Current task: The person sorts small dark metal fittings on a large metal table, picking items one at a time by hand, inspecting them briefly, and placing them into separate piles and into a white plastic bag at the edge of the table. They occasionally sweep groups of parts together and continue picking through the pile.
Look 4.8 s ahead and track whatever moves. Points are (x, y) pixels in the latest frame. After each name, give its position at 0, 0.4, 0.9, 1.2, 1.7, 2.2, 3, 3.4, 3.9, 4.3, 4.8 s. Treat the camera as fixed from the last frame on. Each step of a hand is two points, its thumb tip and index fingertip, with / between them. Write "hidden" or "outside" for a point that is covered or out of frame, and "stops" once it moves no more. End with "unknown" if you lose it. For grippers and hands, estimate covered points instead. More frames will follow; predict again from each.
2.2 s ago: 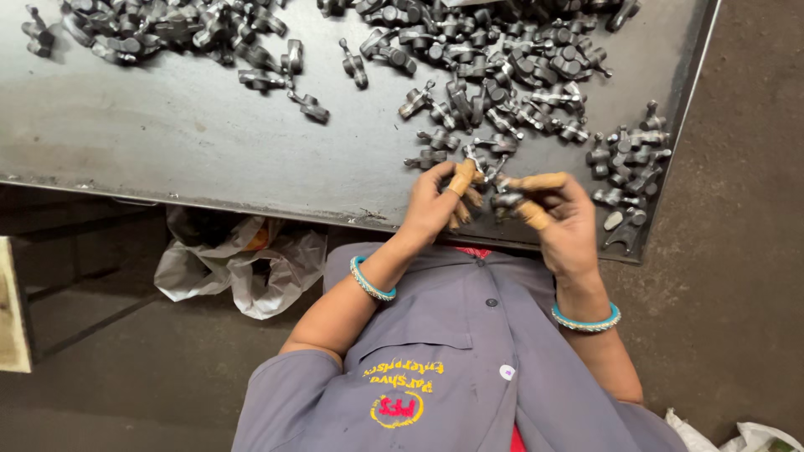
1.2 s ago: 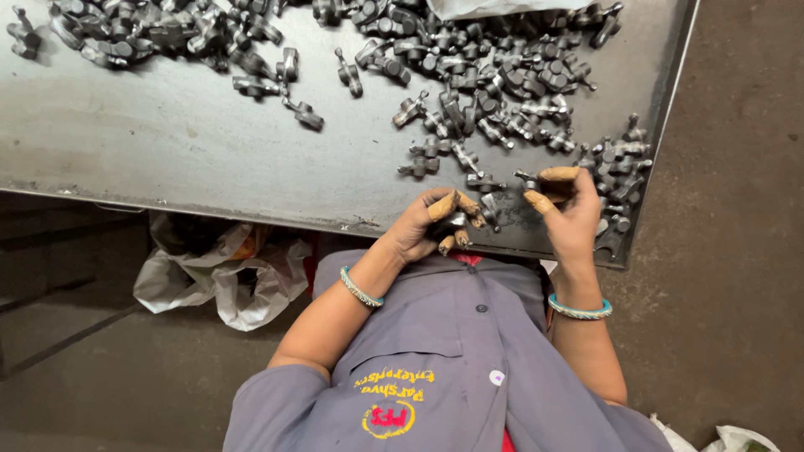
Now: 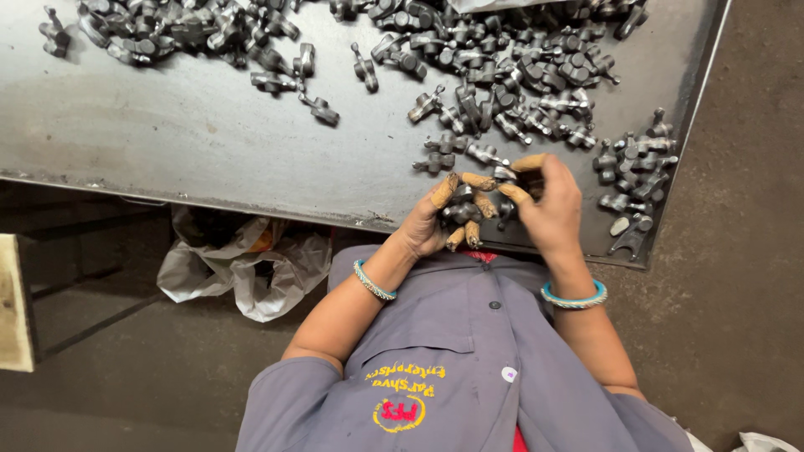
dark metal rocker fitting: (513, 177) (550, 186) (467, 207) (462, 208) (463, 208) hidden hidden hidden hidden hidden hidden
dark metal rocker fitting: (505, 212) (505, 212) (505, 212) (519, 210) (557, 193) (477, 205) hidden hidden hidden hidden hidden
dark metal rocker fitting: (485, 154) (485, 154) (485, 154) (485, 154) (485, 154) (485, 154) (485, 154) (503, 171) (524, 190) (515, 202) (464, 196)
dark metal rocker fitting: (436, 163) (436, 163) (436, 163) (436, 163) (436, 163) (436, 163) (436, 163) (436, 163) (459, 180) hidden hidden
dark metal rocker fitting: (446, 144) (446, 144) (446, 144) (446, 144) (446, 144) (446, 144) (446, 144) (446, 144) (462, 163) hidden hidden
dark metal rocker fitting: (425, 105) (425, 105) (425, 105) (425, 105) (425, 105) (425, 105) (421, 106) (419, 106) (460, 146) hidden hidden
left hand: (449, 180)/(487, 183) (457, 184)/(496, 188) (456, 187)/(497, 182) (455, 187)/(492, 177) (458, 190)/(494, 180) (462, 196)/(492, 180) outside (427, 168)/(416, 86) (450, 192)/(441, 134) (497, 222)/(492, 186) (490, 201)/(490, 187)
right hand: (506, 188)/(523, 172) (573, 181)/(560, 172) (529, 194)/(534, 173) (516, 218)/(518, 198) (574, 195)/(561, 182) (495, 219)/(502, 201) (484, 206)/(483, 189) (475, 183)/(464, 165) (529, 202)/(545, 182) (537, 204)/(539, 186) (535, 207)/(522, 201)

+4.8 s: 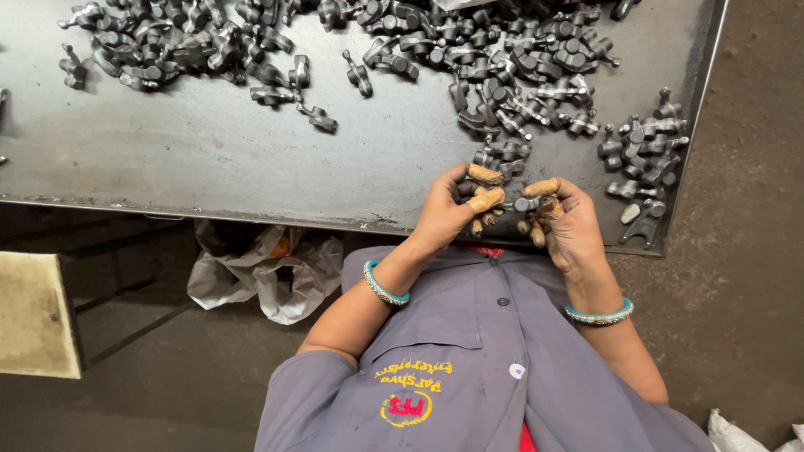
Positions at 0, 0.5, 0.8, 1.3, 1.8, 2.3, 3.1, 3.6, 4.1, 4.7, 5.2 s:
dark metal rocker fitting: hidden hidden (525, 191) (535, 193) (545, 207) (639, 159) hidden hidden hidden hidden hidden
dark metal rocker fitting: hidden hidden (519, 155) (519, 155) (519, 155) (519, 155) (519, 155) (519, 155) (534, 176) (544, 175) (505, 192)
bunch of dark metal fittings: hidden (470, 203) (454, 204) (469, 205) (469, 204) (464, 208) (470, 205) (488, 210) (471, 212) (476, 211) (482, 212)
left hand: (496, 195)/(496, 180) (473, 184)/(475, 188) (479, 200)/(471, 193) (498, 199)/(494, 187) (490, 200)/(489, 193) (495, 209)/(491, 193) (490, 198)/(491, 183) (486, 179)/(507, 180) (477, 192)/(489, 190) (477, 191)/(495, 182) (490, 196)/(499, 172)
right hand: (543, 198)/(531, 193) (515, 187)/(501, 158) (523, 201)/(529, 176) (550, 199)/(548, 181) (547, 212)/(551, 188) (610, 154)/(636, 142) (573, 181)/(577, 160) (530, 194)/(530, 171) (535, 193)/(546, 167) (562, 190)/(566, 166) (533, 194)/(526, 176)

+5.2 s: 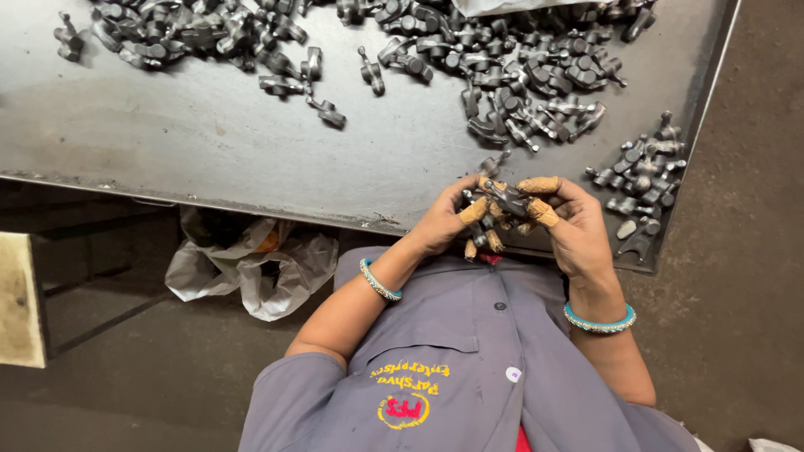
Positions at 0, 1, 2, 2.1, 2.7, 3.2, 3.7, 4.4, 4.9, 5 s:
dark metal rocker fitting: hidden (533, 177) (547, 208) (542, 208) hidden hidden hidden hidden hidden hidden
dark metal rocker fitting: hidden hidden (530, 160) (530, 160) (529, 172) (548, 200) (518, 204) hidden hidden hidden
dark metal rocker fitting: hidden hidden (513, 176) (513, 176) (513, 176) (513, 176) (513, 176) (540, 202) (544, 208) (502, 210)
left hand: (488, 203)/(498, 181) (470, 193)/(489, 188) (475, 197)/(496, 188) (480, 199)/(497, 188) (474, 200)/(493, 195) (475, 198)/(487, 185) (482, 208)/(498, 189) (478, 209)/(498, 190) (481, 217)/(497, 192) (481, 222)/(500, 191)
right hand: (532, 204)/(526, 186) (509, 200)/(531, 161) (562, 205)/(552, 193) (557, 206)/(551, 192) (529, 186)/(535, 154) (566, 204)/(562, 189) (531, 191)/(533, 179) (531, 209)/(549, 196) (557, 203)/(557, 193) (519, 220)/(527, 207)

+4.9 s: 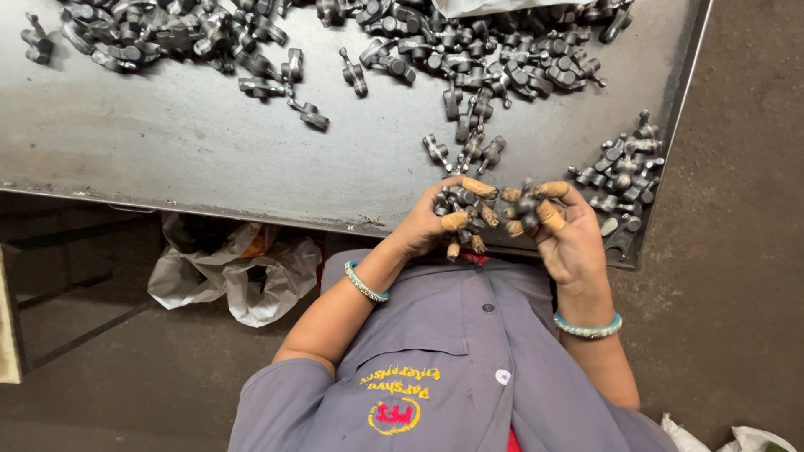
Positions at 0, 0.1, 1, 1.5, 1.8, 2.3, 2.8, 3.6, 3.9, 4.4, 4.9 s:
bunch of dark metal fittings: (461, 211) (466, 209) outside hidden hidden hidden hidden hidden hidden hidden hidden
dark metal rocker fitting: (529, 207) (488, 210) hidden hidden hidden hidden hidden hidden hidden hidden hidden
dark metal rocker fitting: (491, 153) (491, 153) (491, 153) (490, 164) (522, 187) (524, 199) (439, 195) hidden hidden hidden hidden
dark metal rocker fitting: (437, 152) (437, 152) (437, 152) (439, 153) (452, 164) hidden hidden hidden hidden hidden hidden
dark metal rocker fitting: hidden hidden (479, 205) (479, 205) (479, 205) (479, 205) (482, 212) (536, 207) (489, 223) hidden hidden
dark metal rocker fitting: hidden hidden hidden hidden hidden hidden (513, 190) (513, 190) (513, 190) (524, 189) (543, 198)
handful of dark metal fittings: hidden hidden hidden hidden hidden hidden hidden hidden hidden (442, 190) (436, 205)
left hand: (467, 218)/(483, 192) (468, 222)/(486, 191) outside (441, 195)/(440, 128) (464, 191)/(452, 140) (470, 186)/(465, 168) (446, 174)/(452, 177) (488, 211)/(492, 200) (473, 185)/(495, 202) (471, 189)/(456, 169) (463, 224)/(452, 199)
right hand: (542, 202)/(542, 192) (505, 219)/(512, 207) (502, 200)/(508, 183) (495, 178)/(499, 154) (518, 196)/(532, 181) (540, 203)/(530, 187) (495, 227)/(481, 201) (550, 217)/(541, 199) (520, 225)/(521, 206) (494, 197)/(517, 174) (537, 215)/(541, 190)

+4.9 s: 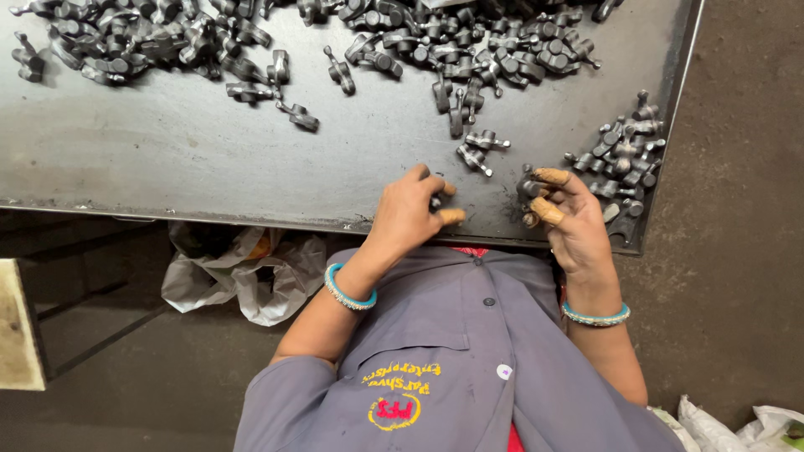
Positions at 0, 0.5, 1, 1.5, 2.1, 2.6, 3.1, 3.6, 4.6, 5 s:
dark metal rocker fitting: (533, 190) (544, 190) (529, 194) (445, 215) hidden hidden hidden hidden hidden hidden
dark metal rocker fitting: (486, 141) (486, 141) (486, 141) (490, 140) (531, 181) (451, 203) (456, 204) (462, 204) hidden hidden
dark metal rocker fitting: (474, 159) (474, 159) (474, 159) (474, 159) (474, 159) (479, 161) (503, 172) (513, 188) hidden hidden
handful of dark metal fittings: (435, 198) (441, 198) (448, 198) (447, 207) (450, 225) (443, 216) (447, 216) stops
cluster of dark metal fittings: hidden hidden (551, 52) (551, 52) (551, 52) (551, 52) (551, 52) (551, 52) (548, 41) (505, 94)
left hand: (462, 217)/(450, 191) (446, 222)/(449, 211) (435, 185)/(449, 174) (441, 158)/(469, 183) (451, 177)/(487, 193) (433, 174)/(465, 191) (438, 173)/(474, 194) stops
right hand: (539, 203)/(542, 177) (558, 196)/(543, 176) (538, 196)/(533, 168) (496, 152)/(499, 127) (526, 180)/(528, 166) (480, 171)/(493, 148) (512, 182)/(520, 166) (534, 191)/(535, 179) (526, 20)/outside (496, 103)/(538, 49)

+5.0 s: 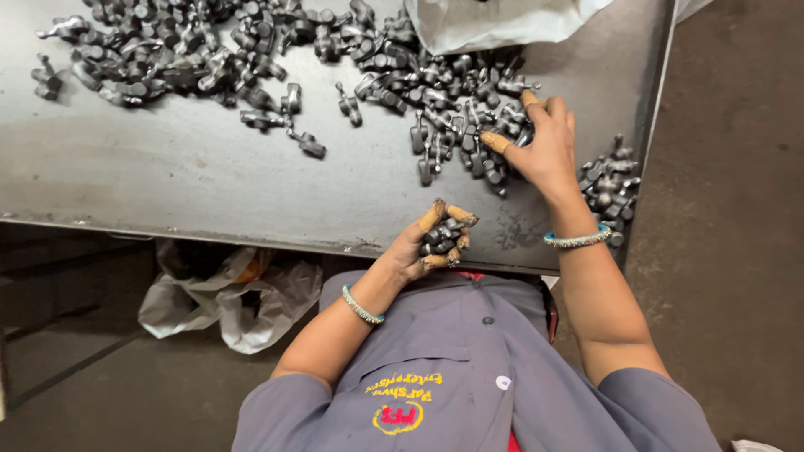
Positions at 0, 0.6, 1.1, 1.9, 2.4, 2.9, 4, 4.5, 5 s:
cluster of dark metal fittings: (496, 132) (442, 163) stops
dark metal rocker fitting: hidden (471, 197) (506, 207) (448, 229) hidden hidden hidden hidden hidden
dark metal rocker fitting: hidden hidden hidden (484, 165) (510, 196) (529, 209) hidden hidden hidden
left hand: (434, 202)/(466, 218) (424, 197)/(452, 209) (427, 201)/(458, 220) (433, 196)/(471, 208) stops
right hand: (487, 139)/(525, 94) (477, 219)/(477, 191) (521, 212)/(520, 199) (469, 178)/(490, 149) (497, 212)/(515, 184) (544, 205)/(532, 195) (540, 224)/(544, 207) (492, 198)/(496, 178) (485, 196)/(491, 183)

